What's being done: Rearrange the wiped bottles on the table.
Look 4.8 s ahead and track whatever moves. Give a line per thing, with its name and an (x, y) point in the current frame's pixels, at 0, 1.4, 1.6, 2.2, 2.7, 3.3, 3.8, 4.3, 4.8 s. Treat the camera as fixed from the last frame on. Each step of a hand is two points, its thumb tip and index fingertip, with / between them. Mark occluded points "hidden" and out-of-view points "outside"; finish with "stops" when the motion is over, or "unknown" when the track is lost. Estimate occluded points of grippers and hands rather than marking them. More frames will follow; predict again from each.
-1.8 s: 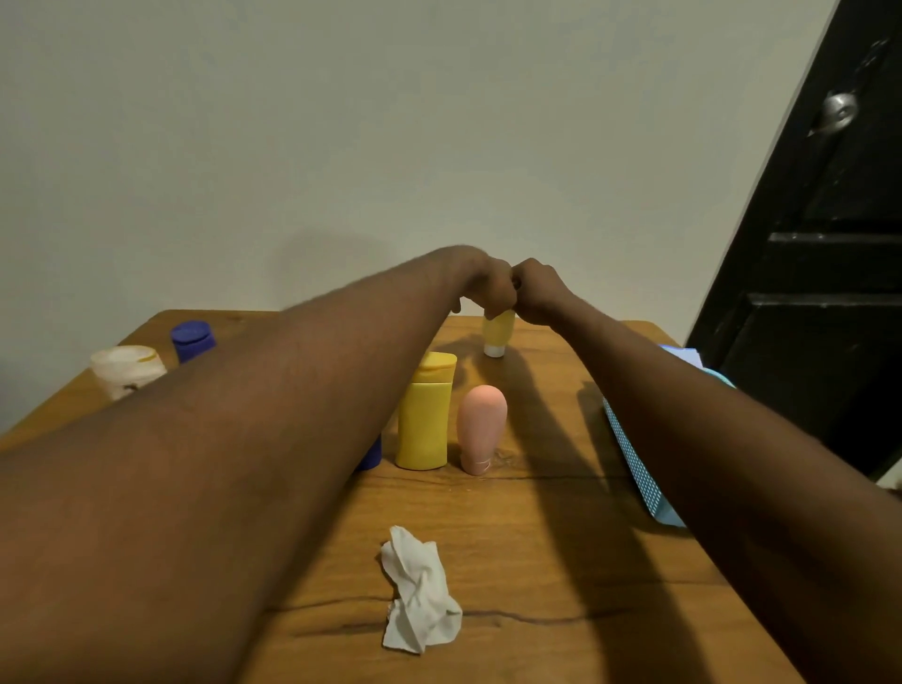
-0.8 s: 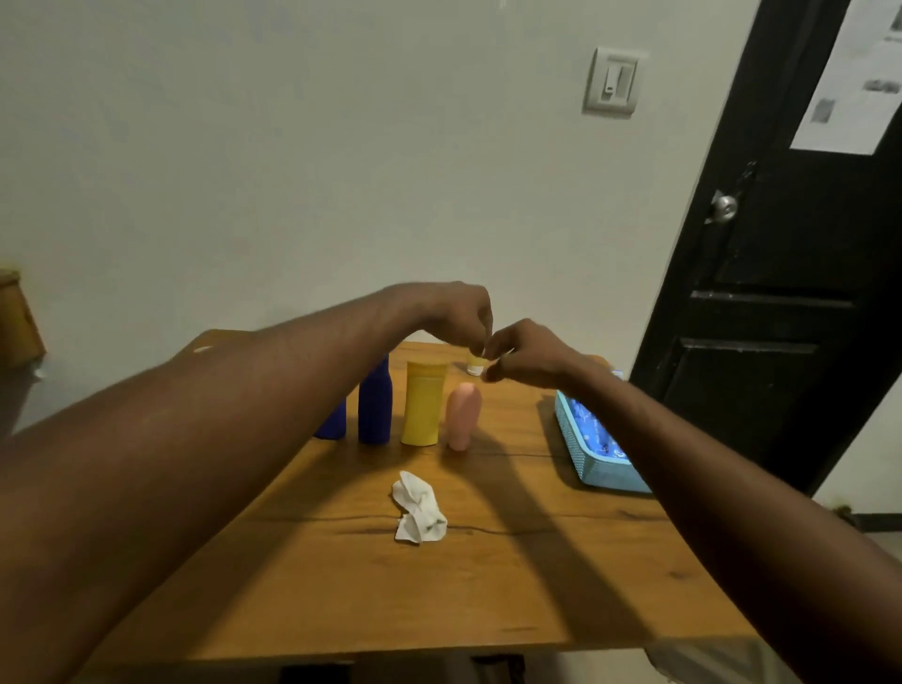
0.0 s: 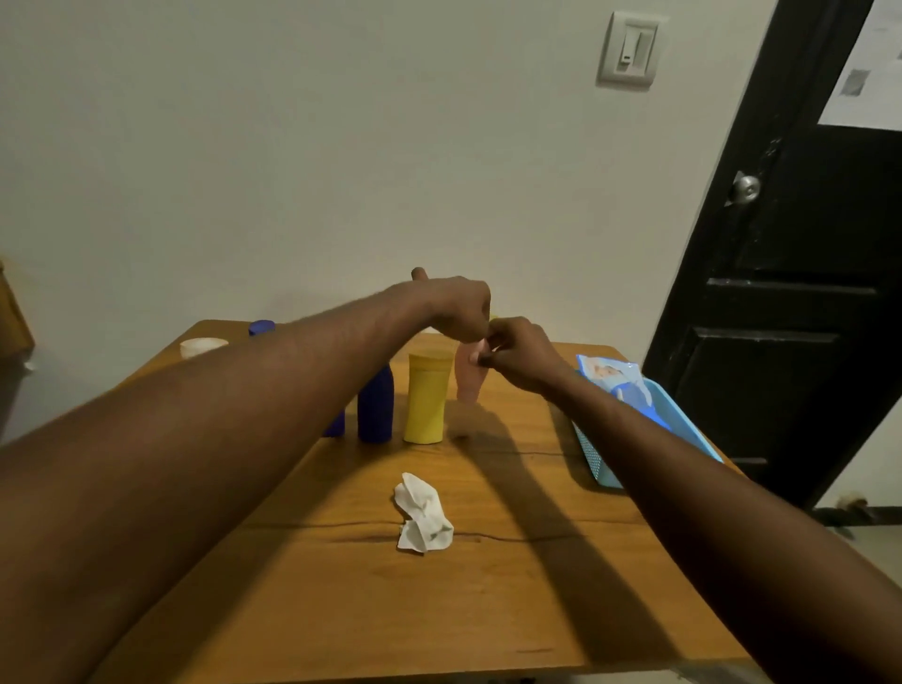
small pink squeeze bottle: (471, 369) (453, 336) (453, 337) (436, 333) stops
wide yellow bottle: (427, 398) (427, 398) (427, 398) (427, 398) (424, 398) (414, 325) (412, 319) (407, 318) (386, 319)
left hand: (482, 327)/(477, 330) (430, 332)/(441, 318) (429, 332)/(438, 315) (440, 305)/(437, 310) (418, 348)/(418, 343) (404, 292)/(411, 289) (386, 305)/(397, 293) (389, 308)/(403, 292) (386, 300)/(401, 282)
right hand: (475, 353)/(479, 348) (454, 319)/(460, 309) (454, 320)/(461, 309) (466, 315)/(446, 314) (420, 371)/(426, 356) (416, 302)/(424, 288) (421, 302)/(429, 292) (422, 303)/(429, 289) (427, 293)/(433, 277)

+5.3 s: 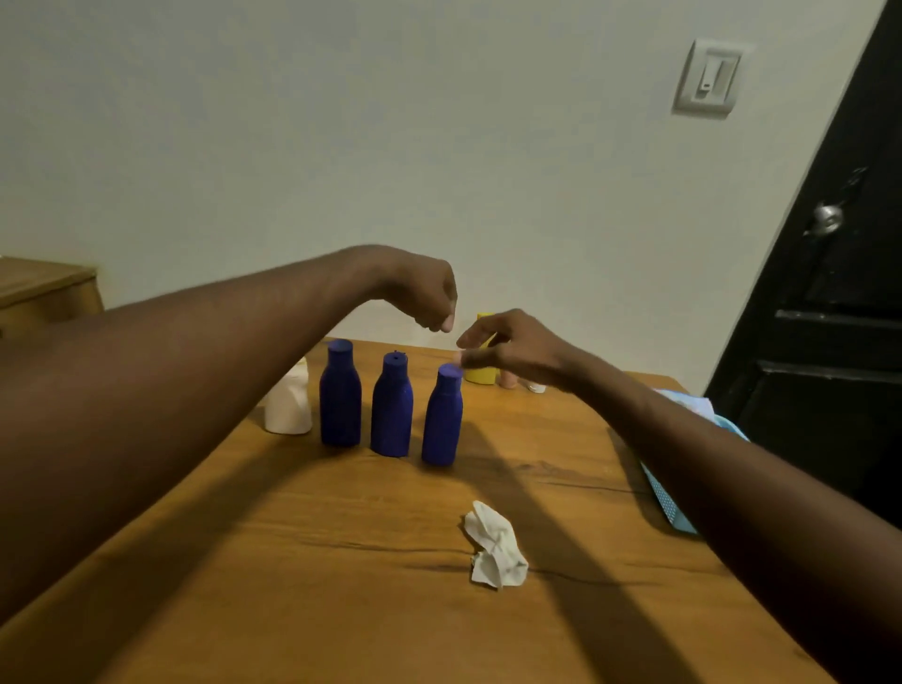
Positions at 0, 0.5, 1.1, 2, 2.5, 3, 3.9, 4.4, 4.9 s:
slim blue bottle: (443, 416) (440, 419) (441, 337) (444, 344) stops
medium blue bottle: (392, 405) (392, 405) (392, 405) (392, 405) (392, 405) (392, 405) (386, 388) (390, 318) (396, 333)
left hand: (446, 323)/(444, 329) (431, 365)/(445, 367) (420, 304)/(445, 290) (412, 323)/(440, 304) (412, 321)/(439, 296) (394, 314)/(397, 316) (398, 339)/(389, 339) (402, 280)/(403, 276) (406, 306)/(408, 300)
right hand: (452, 356)/(458, 349) (433, 384)/(448, 377) (441, 303)/(449, 300) (444, 315)/(454, 310) (449, 320)/(461, 298) (411, 334)/(405, 321) (392, 379)/(401, 333) (404, 307)/(410, 272) (408, 326)/(406, 298)

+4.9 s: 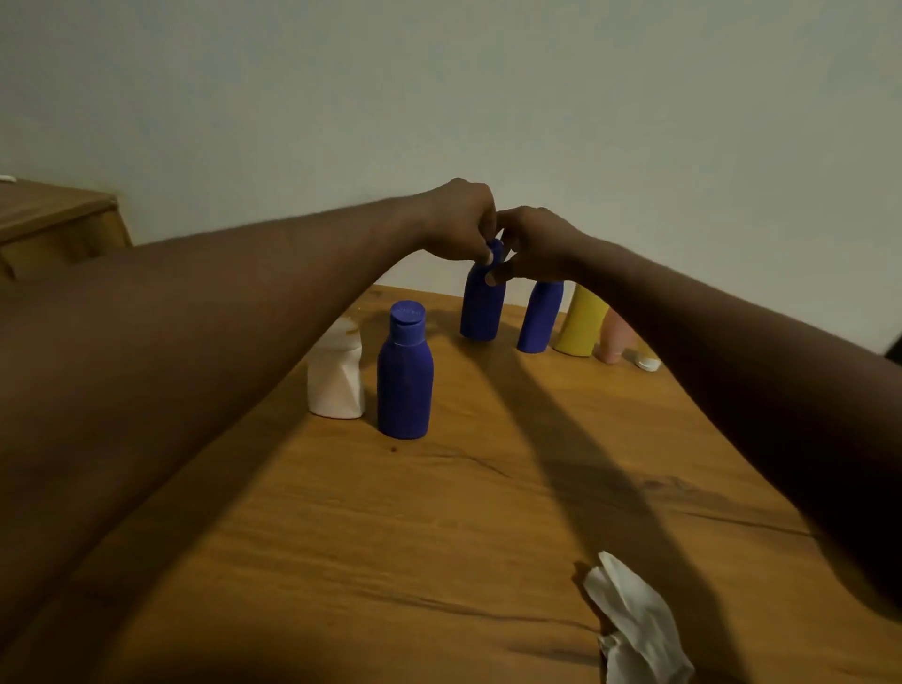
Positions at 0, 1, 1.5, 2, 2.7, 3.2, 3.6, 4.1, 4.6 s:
tall blue bottle: (404, 372) (404, 372) (404, 372) (397, 383) (417, 301) (422, 293) (416, 294) (403, 294) (329, 283)
left hand: (489, 254)/(489, 244) (475, 233)/(482, 206) (416, 270)/(427, 250) (389, 320)/(407, 297) (426, 244)/(430, 231) (427, 240)/(434, 232) (427, 243)/(432, 235) (433, 256)/(440, 234) (403, 235)/(406, 216)
right hand: (488, 280)/(486, 241) (532, 213)/(518, 208) (463, 249)/(470, 256) (394, 339)/(413, 307) (424, 255)/(437, 236) (432, 250)/(443, 238) (433, 250)/(442, 236) (438, 252)/(448, 229) (440, 230)/(428, 208)

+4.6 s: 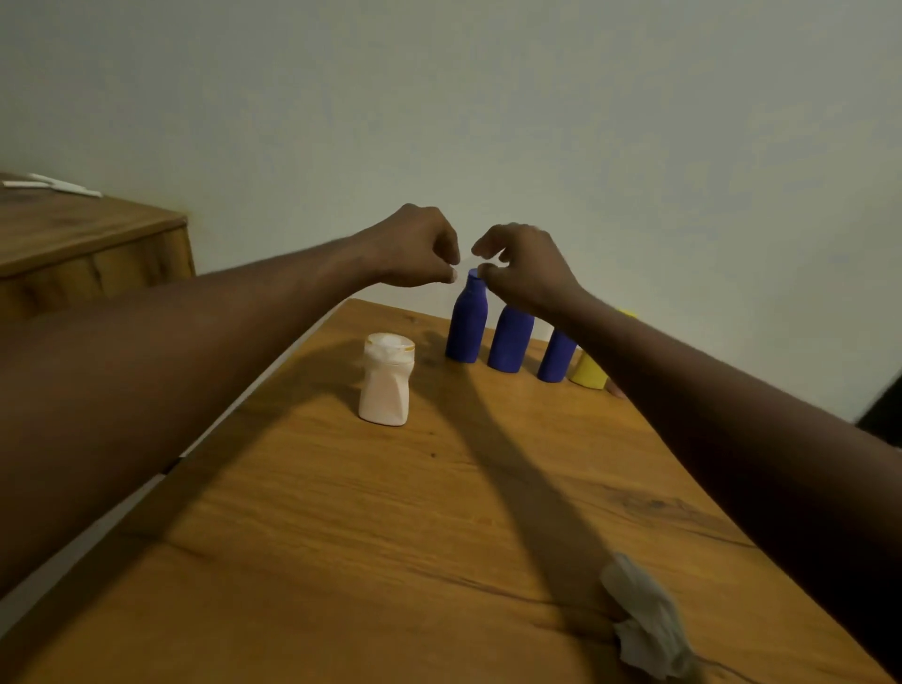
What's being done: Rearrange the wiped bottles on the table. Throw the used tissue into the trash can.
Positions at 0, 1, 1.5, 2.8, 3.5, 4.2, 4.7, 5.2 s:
cream white bottle: (386, 378) (398, 347) (416, 306) (412, 314) stops
crumpled white tissue: (647, 618) (647, 618) (647, 618) (647, 618) (647, 618) (628, 598) (705, 636) outside
left hand: (454, 270)/(456, 255) (386, 334)/(389, 296) (407, 303)/(414, 261) (397, 312)/(402, 265) (499, 319)/(477, 265) (607, 601)/(603, 545) (740, 679)/(745, 655) outside
right hand: (485, 268)/(475, 249) (402, 325)/(415, 290) (427, 283)/(431, 280) (427, 286)/(428, 262) (524, 322)/(544, 267) (621, 630)/(613, 551) (728, 657)/(742, 642) outside

